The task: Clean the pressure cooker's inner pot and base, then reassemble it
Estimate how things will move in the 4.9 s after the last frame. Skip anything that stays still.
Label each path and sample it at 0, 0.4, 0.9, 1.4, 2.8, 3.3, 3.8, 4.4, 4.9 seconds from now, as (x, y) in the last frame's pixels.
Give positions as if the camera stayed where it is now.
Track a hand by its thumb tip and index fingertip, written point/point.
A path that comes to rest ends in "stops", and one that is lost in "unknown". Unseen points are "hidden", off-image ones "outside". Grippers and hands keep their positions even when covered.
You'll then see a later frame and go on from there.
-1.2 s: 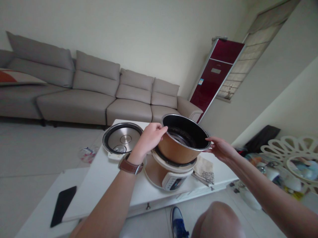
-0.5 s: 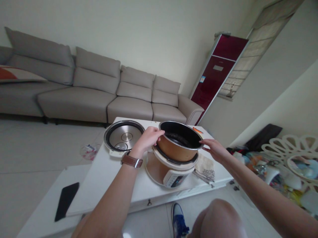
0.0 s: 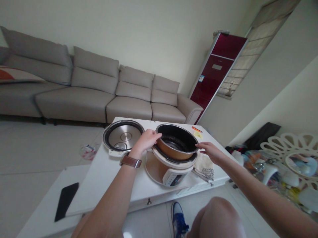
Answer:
pressure cooker base: (169, 168) (169, 168) (169, 168) (169, 168) (169, 168) (169, 168) (170, 168) (170, 166) (169, 157)
left hand: (161, 135)/(157, 143) (160, 136)/(155, 145) (156, 137)/(157, 136) (156, 138)/(154, 134) (158, 138)/(151, 133) (158, 138)/(151, 134) (149, 138)/(148, 142) (147, 138)/(147, 140) (143, 132)/(143, 134)
right hand: (195, 145)/(195, 147) (195, 147)/(196, 152) (194, 148)/(196, 148) (192, 143)/(196, 142) (192, 144)/(196, 136) (192, 143)/(196, 138) (197, 143)/(197, 142) (196, 146)/(200, 141) (196, 141)/(198, 138)

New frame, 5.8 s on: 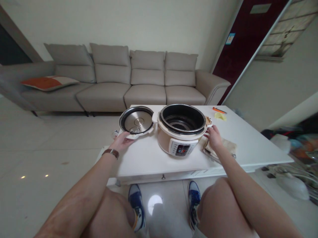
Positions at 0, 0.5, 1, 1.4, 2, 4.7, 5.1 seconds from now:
white and brown cooker lid: (137, 121) (137, 121) (137, 120) (137, 120) (117, 103) hidden (193, 112)
left hand: (132, 134)/(131, 133) (134, 133)/(133, 130) (135, 129)/(134, 128) (134, 129)/(133, 127) (121, 126)/(118, 122) (149, 133)/(156, 130) (148, 129)/(150, 127)
right hand: (206, 127)/(207, 126) (211, 131)/(211, 128) stops

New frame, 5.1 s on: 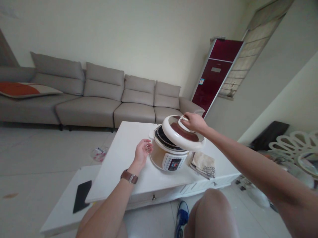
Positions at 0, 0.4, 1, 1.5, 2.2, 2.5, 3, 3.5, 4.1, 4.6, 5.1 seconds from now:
white and brown cooker lid: (183, 132) (176, 135) (174, 136) stops
left hand: (149, 143)/(150, 142) (148, 143)/(149, 142) (151, 145)/(151, 144) (155, 147)/(155, 146) (156, 149)/(156, 148) (157, 149)/(157, 148) stops
right hand: (181, 120)/(184, 119) (173, 124)/(175, 123) (170, 125)/(172, 124) (170, 125)/(174, 124) (169, 125)/(174, 125) (169, 125)/(174, 124) (168, 124)/(174, 125) (168, 124)/(174, 124) (170, 126)/(174, 125) stops

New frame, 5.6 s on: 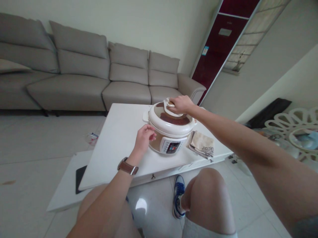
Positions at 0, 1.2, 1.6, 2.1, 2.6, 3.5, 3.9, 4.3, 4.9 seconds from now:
white and brown cooker lid: (172, 116) (171, 119) (171, 119) (170, 118) (163, 116) (156, 116) (155, 115) (154, 110) (154, 110)
pressure cooker base: (168, 141) (168, 141) (168, 141) (171, 143) (163, 143) (156, 143) (155, 141) (154, 137) (154, 137)
left hand: (154, 132)/(154, 131) (145, 128)/(144, 129) (144, 124)/(141, 128) (148, 124)/(146, 127) (138, 123)/(136, 126) (132, 122)/(130, 129) (132, 121)/(131, 127) (127, 118)/(130, 126) (199, 163)/(189, 164)
right hand: (167, 108)/(172, 105) (202, 108)/(197, 110) (195, 123)/(191, 125) (194, 121)/(189, 122) (189, 120)/(183, 120) (182, 121)/(181, 131) (182, 120)/(182, 130) (181, 117)/(180, 127) (171, 138)/(172, 137)

